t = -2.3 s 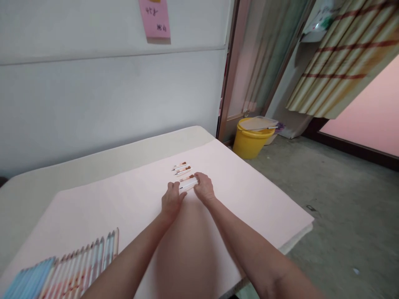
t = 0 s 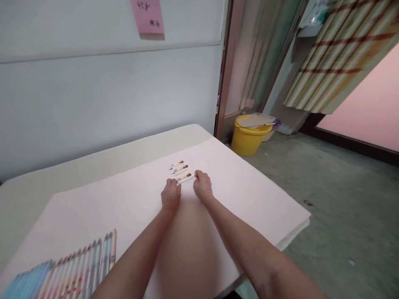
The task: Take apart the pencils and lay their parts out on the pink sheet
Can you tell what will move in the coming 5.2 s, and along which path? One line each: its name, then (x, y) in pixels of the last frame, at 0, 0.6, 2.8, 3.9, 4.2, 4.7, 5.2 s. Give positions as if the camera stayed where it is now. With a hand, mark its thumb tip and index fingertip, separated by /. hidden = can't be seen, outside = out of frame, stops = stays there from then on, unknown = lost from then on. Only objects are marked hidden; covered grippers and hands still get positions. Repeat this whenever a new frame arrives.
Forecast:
cream pen parts with brown cap: (185, 178) (185, 178) (168, 191) stops
peach pen with brown cap: (113, 249) (113, 249) (90, 271) (90, 288) (94, 286) (100, 281) (94, 276)
left hand: (179, 184)/(178, 183) (149, 281)/(151, 282) outside/(97, 295) (56, 296)/(76, 278) (63, 292)/(71, 291) (64, 294)/(67, 291) (53, 297)/(70, 276)

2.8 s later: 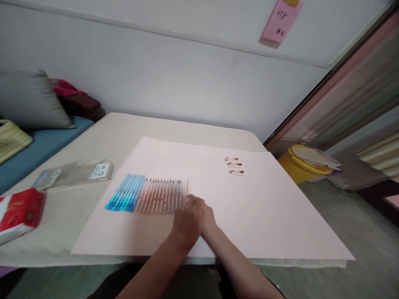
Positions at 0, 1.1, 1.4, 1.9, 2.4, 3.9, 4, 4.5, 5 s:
peach pen with brown cap: (188, 193) (193, 201) (192, 202) (194, 201) (192, 196) stops
left hand: (202, 206)/(206, 207) (197, 193)/(200, 191) (197, 193)/(196, 195) (198, 194)/(196, 194) (197, 192)/(197, 188) (170, 185)/(170, 184) (171, 185)/(170, 184) (169, 186)/(168, 185) (174, 187)/(173, 188)

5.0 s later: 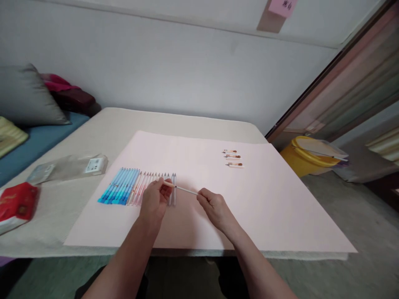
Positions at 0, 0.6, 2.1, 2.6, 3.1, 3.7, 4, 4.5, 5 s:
peach pen with brown cap: (185, 189) (188, 191) (182, 188) (196, 201) (197, 202) (194, 196) (195, 196) (193, 191) (202, 180)
left hand: (164, 180)/(163, 181) (170, 184)/(170, 184) (177, 184)/(175, 185) (193, 194)/(190, 194) (198, 197)/(194, 197) (194, 192)/(191, 191) (191, 189)/(190, 190) (188, 185)/(186, 186) (183, 180)/(183, 182)
right hand: (201, 196)/(202, 205) (202, 197)/(201, 201) (203, 188)/(197, 193) (206, 190)/(204, 190) (196, 196)/(197, 195) (194, 196)/(190, 192) (198, 191)/(197, 191) (200, 191)/(202, 187) (212, 181)/(214, 178)

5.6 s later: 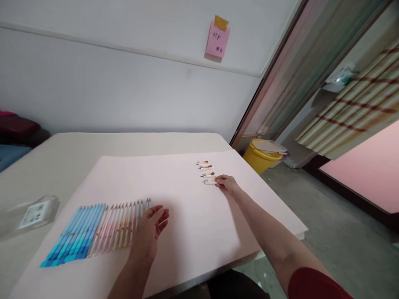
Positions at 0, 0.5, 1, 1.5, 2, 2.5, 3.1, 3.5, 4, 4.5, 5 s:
pale blue-grey pen: (150, 204) (150, 204) (150, 204) (150, 204) (150, 204) (153, 214) (155, 216) (158, 213) (155, 227) (158, 223) (156, 223)
left hand: (164, 210)/(162, 207) (169, 209)/(166, 207) (167, 210)/(165, 208) (178, 220)/(178, 218) (162, 233)/(162, 228) (164, 229)/(166, 224) (141, 209)/(144, 206) (143, 209)/(142, 206) (147, 211)/(149, 208) (157, 212)/(155, 213) (156, 212)/(154, 209)
right hand: (216, 181)/(218, 179) (216, 179)/(216, 178) (221, 180)/(221, 180) (188, 198)/(187, 194) (178, 212)/(176, 212) (179, 214)/(175, 215) (158, 237)/(159, 230) (170, 222)/(164, 218) (163, 231)/(158, 230) (161, 227)/(162, 235) (162, 227)/(166, 237)

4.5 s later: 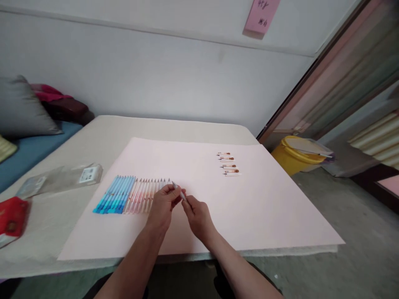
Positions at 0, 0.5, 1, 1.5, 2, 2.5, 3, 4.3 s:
left hand: (181, 188)/(179, 189) (180, 187)/(178, 186) (178, 186)/(177, 181) (180, 187)/(177, 181) (179, 187)/(176, 180) (180, 189)/(176, 181) (180, 189)/(178, 182) (165, 185)/(164, 185)
right hand: (184, 202)/(183, 208) (184, 201)/(187, 210) (186, 201)/(188, 210) (185, 202)/(188, 211) (186, 202)/(189, 211) (186, 202)/(189, 211) (185, 203)/(190, 212) (203, 193)/(201, 191)

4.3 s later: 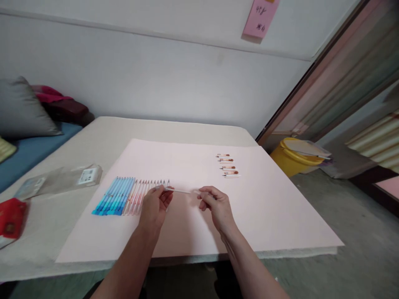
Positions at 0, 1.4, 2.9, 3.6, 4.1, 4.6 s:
pale blue-grey pen: (184, 192) (188, 193) (189, 201) (189, 200) (188, 200) (207, 193)
left hand: (165, 186)/(164, 186) (183, 192)/(181, 192) (192, 200)/(191, 200) (191, 200)/(188, 199) (190, 200)/(187, 200) (189, 197)/(185, 195)
right hand: (203, 194)/(200, 192) (196, 195)/(194, 195) (193, 201)/(190, 197) (191, 205)/(188, 196) (190, 203)/(188, 196) (213, 196)/(210, 190)

